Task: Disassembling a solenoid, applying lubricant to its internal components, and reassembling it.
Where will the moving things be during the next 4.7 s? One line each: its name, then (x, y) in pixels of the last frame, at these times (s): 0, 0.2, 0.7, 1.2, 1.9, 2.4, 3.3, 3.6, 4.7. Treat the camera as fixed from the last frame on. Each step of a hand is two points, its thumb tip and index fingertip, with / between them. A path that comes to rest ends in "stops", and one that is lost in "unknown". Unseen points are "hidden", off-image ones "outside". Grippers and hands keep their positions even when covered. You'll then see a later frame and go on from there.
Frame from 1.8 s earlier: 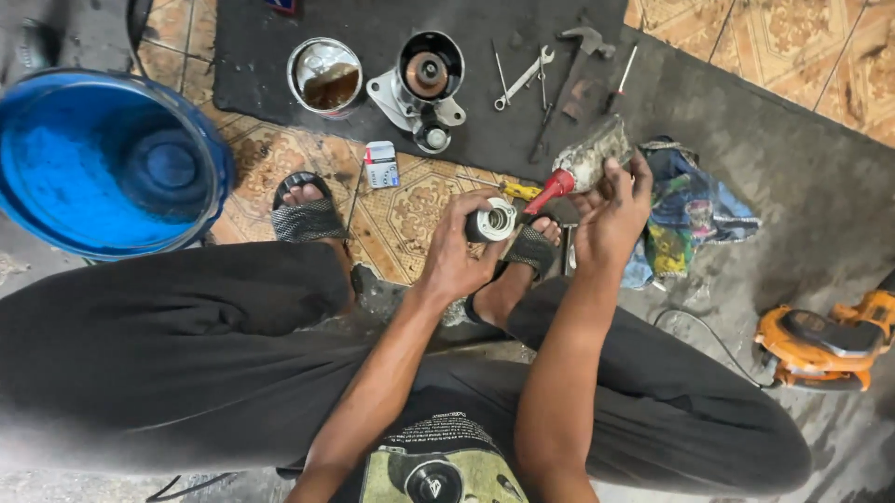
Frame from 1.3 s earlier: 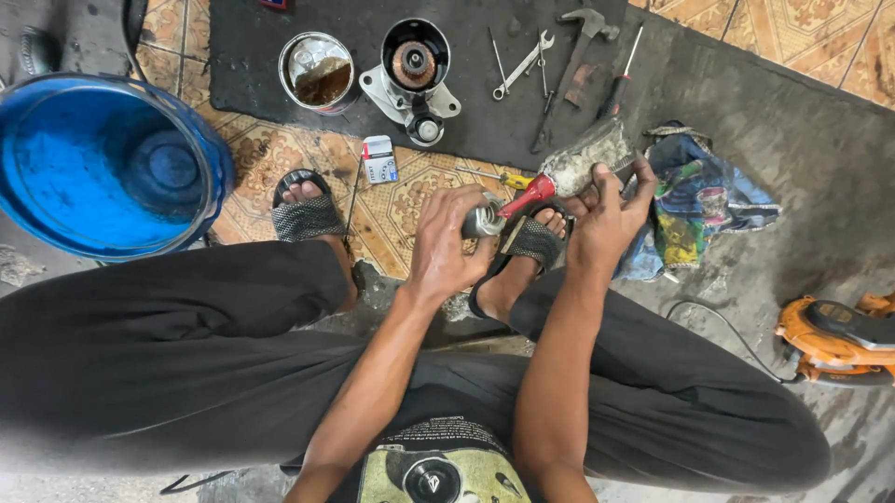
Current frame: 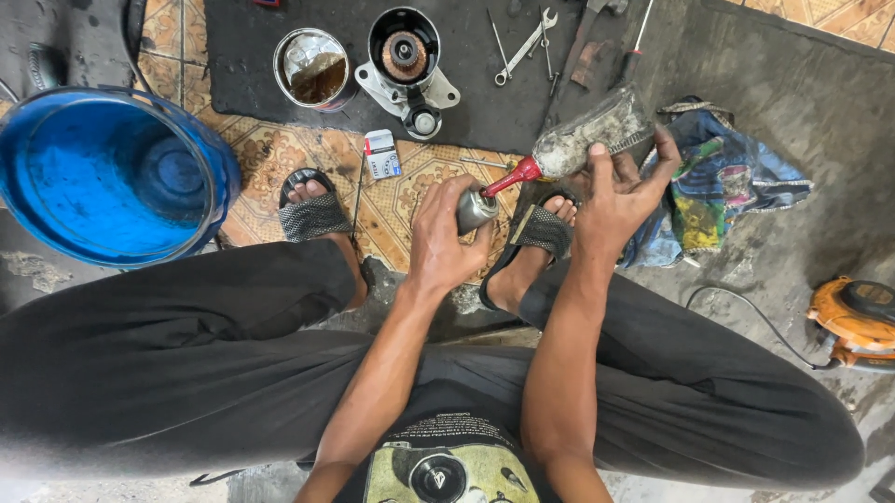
silver cylindrical solenoid: (475, 210) (476, 209) (477, 210) (476, 210) (476, 210) (474, 209) (443, 206) (436, 201) (436, 181)
oil bottle with red nozzle: (583, 140) (587, 138) (591, 138) (592, 138) (591, 136) (604, 136) outside outside outside
left hand: (489, 220)/(481, 184) (489, 221)/(479, 184) (490, 224)/(480, 184) (493, 224)/(480, 186) (493, 221)/(481, 186) (493, 221)/(476, 182) (458, 200)/(433, 193) (454, 194)/(422, 185) (476, 186)/(421, 155)
right hand: (604, 147)/(657, 125) (606, 149)/(667, 129) (608, 146)/(676, 124) (613, 150)/(679, 130) (601, 158)/(671, 130) (614, 155)/(688, 129) outside outside (490, 201)/(495, 150)

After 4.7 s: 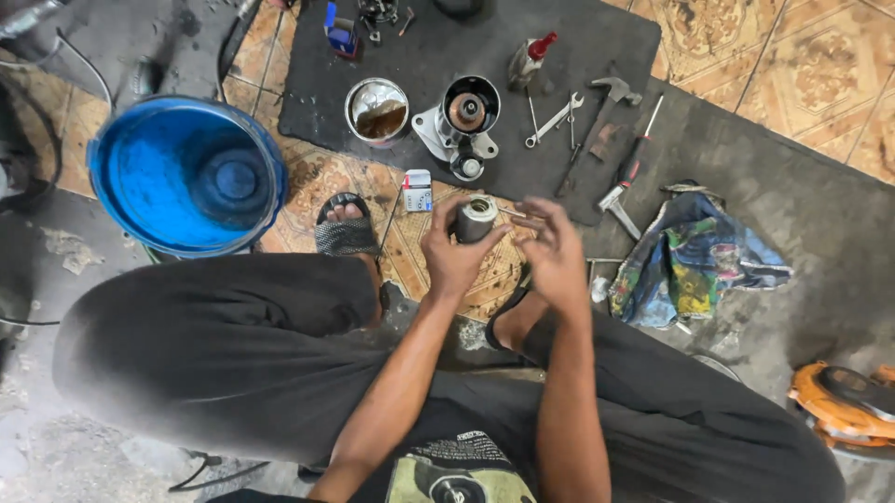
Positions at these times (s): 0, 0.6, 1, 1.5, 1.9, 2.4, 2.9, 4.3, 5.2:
silver cylindrical solenoid: (475, 219) (460, 210) (466, 191) (476, 204) (484, 219) (498, 218) (539, 213) (502, 214) (506, 221)
left hand: (510, 228)/(466, 196) (434, 205)/(436, 183) (442, 194)/(441, 179) (457, 204)/(458, 185) (463, 210)/(460, 194) (474, 221)/(487, 188) (487, 226)/(496, 200) (496, 224)/(485, 187) (490, 235)/(480, 202)
right hand: (519, 244)/(528, 200) (443, 232)/(474, 183) (446, 212)/(471, 166) (472, 225)/(492, 184) (497, 207)/(500, 195) (521, 211)/(510, 191) (566, 205)/(527, 190) (529, 205)/(521, 196) (540, 205)/(534, 192)

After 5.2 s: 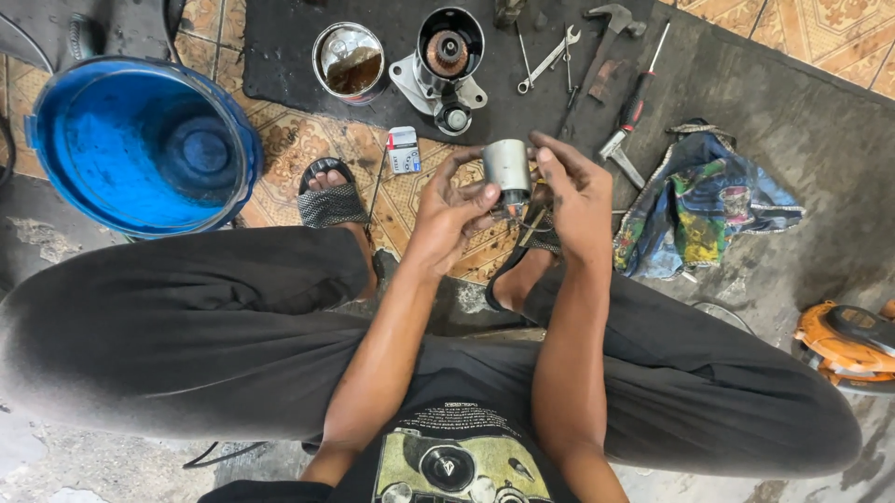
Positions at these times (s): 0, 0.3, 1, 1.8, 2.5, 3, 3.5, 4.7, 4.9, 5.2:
silver cylindrical solenoid: (508, 173) (498, 165) (474, 161) (487, 169) (473, 160) (469, 160) (464, 161) (487, 178) (499, 196) (502, 199)
left hand: (491, 190)/(478, 154) (475, 178)/(473, 157) (477, 183)/(441, 152) (490, 190)/(457, 150) (449, 181)/(450, 175) (447, 177)/(452, 173) (441, 175)/(442, 170) (493, 218)/(455, 174) (500, 234)/(478, 195) (506, 241)/(471, 190)
right hand: (545, 152)/(537, 139) (544, 150)/(519, 138) (551, 166)/(502, 135) (483, 160)/(490, 140) (504, 143)/(484, 129) (490, 146)/(474, 130) (488, 146)/(473, 130) (534, 152)/(514, 124) (541, 171)/(530, 153) (538, 183)/(533, 169)

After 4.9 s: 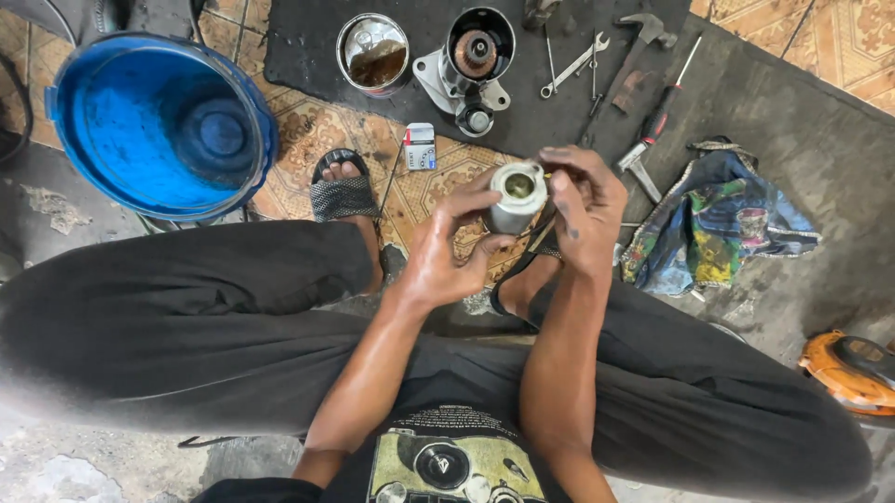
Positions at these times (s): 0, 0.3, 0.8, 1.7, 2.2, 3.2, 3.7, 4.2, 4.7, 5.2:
silver cylindrical solenoid: (515, 197) (519, 201) (594, 218) (562, 168) (558, 156) (560, 173) (517, 183) (517, 163) stops
left hand: (512, 236)/(494, 195) (519, 244)/(487, 189) (585, 269)/(549, 175) (556, 177)/(524, 161) (547, 152)/(523, 154) (532, 163)/(534, 163) (494, 169)/(510, 184) (481, 165)/(487, 170) (504, 181)/(481, 163) (500, 170)/(485, 165)
right hand: (559, 175)/(550, 156) (557, 187)/(552, 173) (643, 211)/(643, 155) (597, 132)/(580, 137) (586, 121)/(571, 127) (599, 149)/(599, 148) (532, 145)/(533, 144) (523, 129)/(520, 127) stops

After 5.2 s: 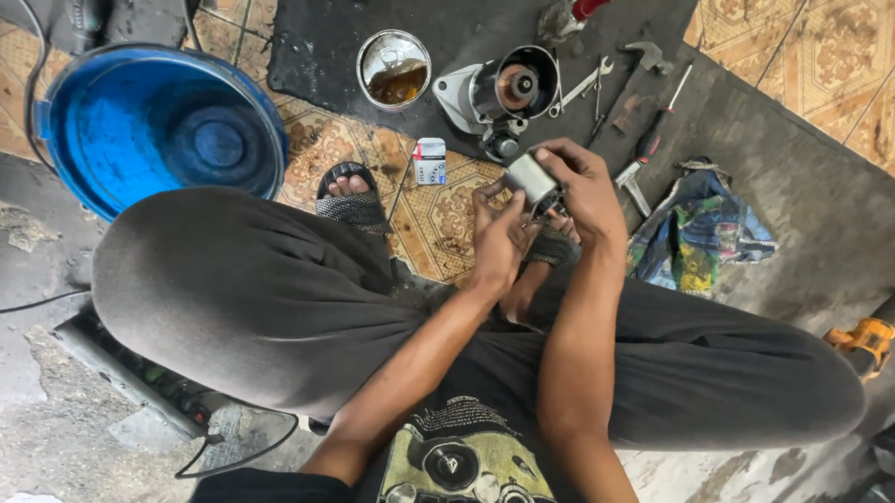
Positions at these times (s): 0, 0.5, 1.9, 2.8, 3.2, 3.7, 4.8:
silver cylindrical solenoid: (533, 184) (532, 190) (530, 190) (557, 185) (550, 182) (549, 178) (540, 180)
left hand: (514, 193)/(497, 188) (518, 181)/(511, 188) (504, 190)/(544, 185) (536, 196)/(543, 205) (540, 197)/(513, 176) (537, 198)/(520, 181) (534, 162)/(528, 137)
right hand: (539, 152)/(534, 151) (540, 164)/(536, 159) (554, 210)/(548, 173) (592, 183)/(568, 164) (579, 177)/(559, 157) (571, 173)/(560, 155) (561, 199)/(541, 171)

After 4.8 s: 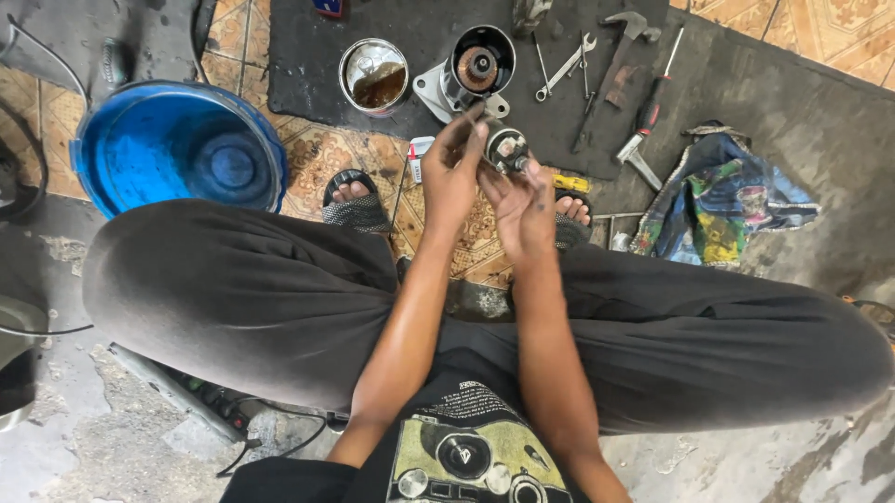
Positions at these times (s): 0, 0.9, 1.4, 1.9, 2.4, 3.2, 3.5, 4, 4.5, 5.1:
silver cylindrical solenoid: (505, 148) (499, 161) (492, 160) (487, 158) (475, 161) (450, 151) (442, 155) (411, 193) (420, 199) (428, 198)
small metal coil spring: hidden hidden hidden hidden hidden hidden hidden (521, 157) (508, 161) (462, 174)
left hand: (489, 128)/(482, 105) (493, 125)/(494, 127) (479, 128)/(481, 139) (476, 140)/(471, 142) (476, 165)/(460, 147) (418, 138)/(436, 139) (385, 150)/(436, 132) (348, 187)/(410, 151) (367, 186)/(419, 161) (376, 185)/(436, 158)
right hand: (530, 164)/(513, 141) (506, 185)/(515, 150) (490, 184)/(512, 148) (474, 190)/(514, 145) (466, 192)/(499, 146) (532, 153)/(538, 130) (506, 175)/(507, 161) (499, 154)/(507, 145) (508, 183)/(493, 139) (479, 197)/(453, 151)

